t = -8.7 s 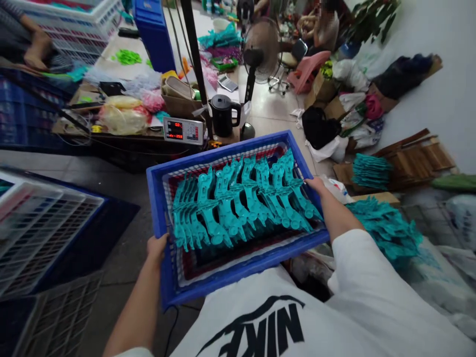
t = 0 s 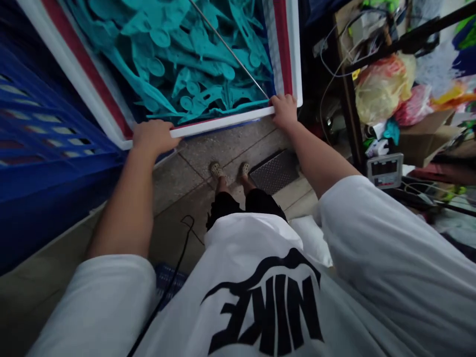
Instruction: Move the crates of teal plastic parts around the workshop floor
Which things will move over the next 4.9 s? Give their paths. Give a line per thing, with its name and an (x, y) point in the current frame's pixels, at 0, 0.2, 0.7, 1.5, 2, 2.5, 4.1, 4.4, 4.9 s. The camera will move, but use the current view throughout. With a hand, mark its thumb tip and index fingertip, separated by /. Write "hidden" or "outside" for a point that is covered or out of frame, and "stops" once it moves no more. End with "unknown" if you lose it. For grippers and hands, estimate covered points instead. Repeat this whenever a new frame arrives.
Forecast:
white crate of loose teal parts with a metal hook: (178, 55) (183, 68) (179, 69) (205, 81) (279, 176) (219, 268) outside outside outside
left hand: (187, 129)/(164, 134) (183, 129)/(168, 134) (180, 137)/(171, 134) (192, 147)/(182, 144) (213, 218)/(206, 211) (172, 251)/(172, 240) (54, 350)/(72, 332) outside/(54, 346) outside
right hand: (273, 107)/(275, 109) (272, 114)/(271, 108) (275, 114)/(274, 105) (273, 113)/(286, 109) (280, 204)/(285, 197) (249, 249)/(254, 244) (147, 349)/(164, 331) outside/(151, 342) outside

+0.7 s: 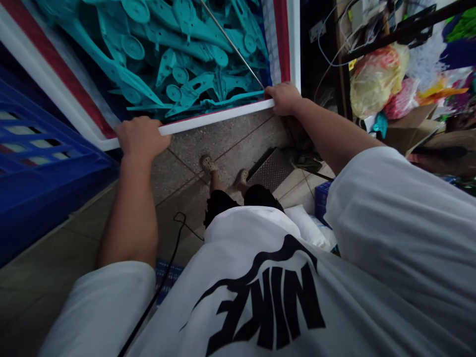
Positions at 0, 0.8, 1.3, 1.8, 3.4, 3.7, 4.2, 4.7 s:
white crate of loose teal parts with a metal hook: (167, 55) (200, 71) (283, 180) (222, 271) outside outside outside outside
left hand: (169, 133)/(158, 128) (184, 143)/(172, 140) (209, 217)/(202, 209) (169, 252)/(167, 240) (48, 356)/(66, 337) outside/(46, 351) outside outside
right hand: (273, 107)/(272, 97) (271, 106)/(284, 102) (276, 199)/(280, 192) (245, 243)/(250, 237) (149, 339)/(165, 322) (134, 348)/(152, 332) outside/(125, 354) outside

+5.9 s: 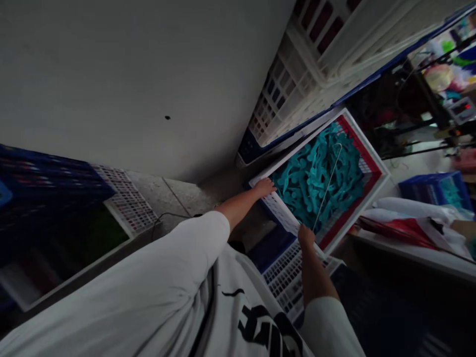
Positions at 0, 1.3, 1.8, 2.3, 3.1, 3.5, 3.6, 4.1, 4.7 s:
white crate of loose teal parts with a metal hook: (321, 181) (296, 214) (276, 213) (238, 244) (188, 299) (155, 332) (147, 342) outside outside
right hand: (303, 229)/(300, 229) (260, 242)/(262, 245) (246, 245)/(254, 246) (205, 264)/(212, 263) (141, 345)/(147, 329) outside outside outside outside

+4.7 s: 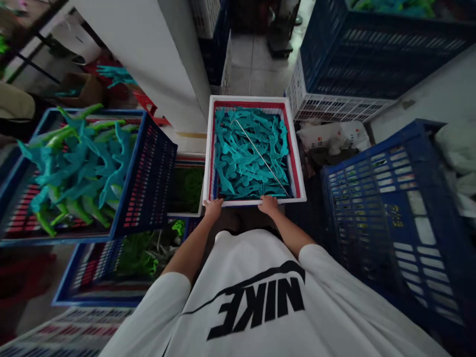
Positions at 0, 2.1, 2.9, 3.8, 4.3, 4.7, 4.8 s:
white crate of loose teal parts with a metal hook: (251, 151) (245, 225) (229, 322) outside outside outside outside
left hand: (216, 206)/(223, 203) (208, 279)/(212, 271) outside outside outside outside outside
right hand: (260, 206)/(262, 202) (274, 278)/(274, 266) outside outside outside outside outside

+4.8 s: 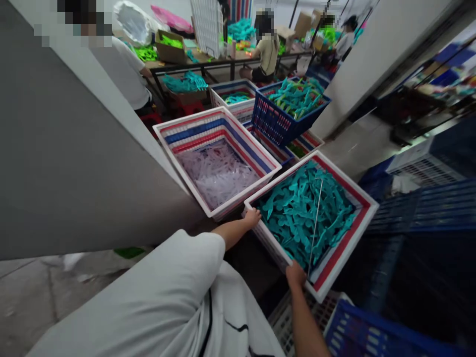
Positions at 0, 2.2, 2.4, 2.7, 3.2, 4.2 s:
white crate of loose teal parts with a metal hook: (311, 218) (250, 247) (201, 284) (204, 299) (205, 312) (212, 302)
right hand: (291, 267)/(288, 263) (230, 333)/(236, 333) unknown

